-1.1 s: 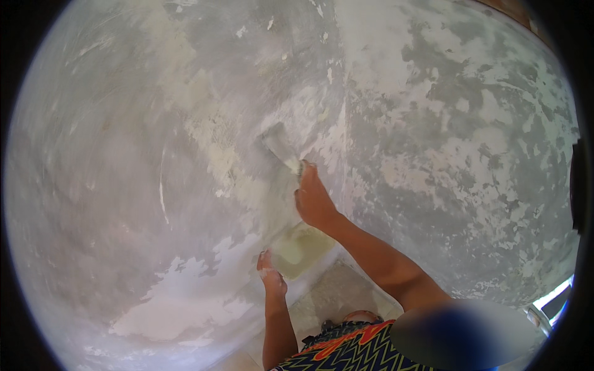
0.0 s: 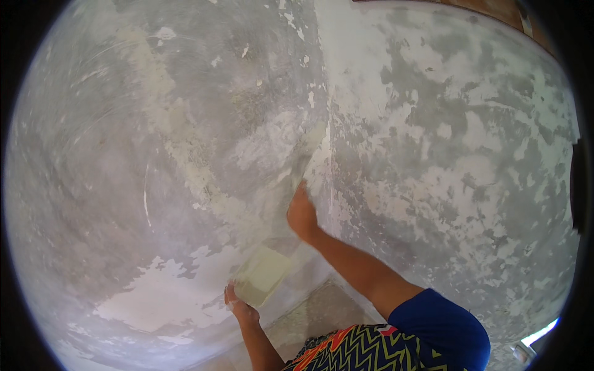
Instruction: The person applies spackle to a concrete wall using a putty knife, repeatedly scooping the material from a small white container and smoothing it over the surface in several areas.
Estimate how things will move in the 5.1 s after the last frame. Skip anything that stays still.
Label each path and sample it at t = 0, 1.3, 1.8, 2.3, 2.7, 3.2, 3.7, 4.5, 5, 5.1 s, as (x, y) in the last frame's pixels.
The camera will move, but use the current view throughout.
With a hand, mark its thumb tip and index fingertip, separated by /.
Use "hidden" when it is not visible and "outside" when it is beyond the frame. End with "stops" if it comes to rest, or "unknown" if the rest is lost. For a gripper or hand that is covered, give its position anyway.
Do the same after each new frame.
metal putty knife: (301, 165) (318, 143) (312, 208) (308, 183) (318, 183) (302, 205) (316, 142) (321, 163) (330, 110) (319, 106)
white plastic spackle container: (261, 275) (264, 272) (259, 273) (258, 278) (260, 274) (254, 277) (268, 279) (271, 277) (277, 276) (276, 275)
left hand: (230, 281)/(236, 275) (231, 274)/(236, 273) (226, 277)/(233, 274) (227, 281)/(233, 279) (227, 278)/(234, 273) (222, 281)/(230, 277) (236, 282)/(240, 280) (238, 282)/(243, 278) (246, 277)/(249, 278) (244, 278)/(247, 277)
right hand: (296, 200)/(307, 178) (322, 176)/(330, 155) (325, 233)/(328, 216) (310, 208)/(315, 189) (320, 215)/(328, 195) (309, 231)/(315, 212) (322, 169)/(329, 162) (332, 190)/(335, 179) (337, 142)/(342, 129) (325, 138)/(331, 126)

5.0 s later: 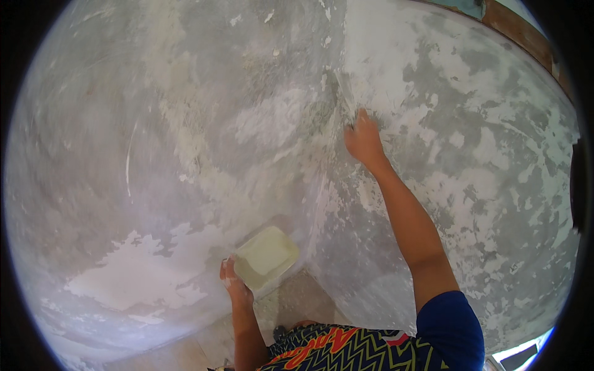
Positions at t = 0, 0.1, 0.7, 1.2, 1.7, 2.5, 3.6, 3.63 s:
metal putty knife: (346, 96) (334, 91) (341, 100) (330, 168) (343, 208) (338, 236) (322, 232) (320, 231)
white plastic spackle container: (264, 261) (263, 259) (278, 247) (272, 244) (297, 232) (288, 247) (278, 250) (278, 251)
left hand: (231, 258)/(234, 259) (229, 259)/(233, 258) (245, 246)/(249, 249) (240, 246)/(244, 248) (252, 227)/(256, 233) (241, 247)/(246, 249) (234, 258)/(238, 261) (233, 259)/(237, 261)
right hand: (348, 130)/(355, 118) (335, 125)/(342, 114) (352, 135)/(357, 125) (348, 189)/(349, 181) (350, 234)/(353, 236) (341, 255)/(344, 252) (329, 251)/(331, 238) (327, 251)/(329, 237)

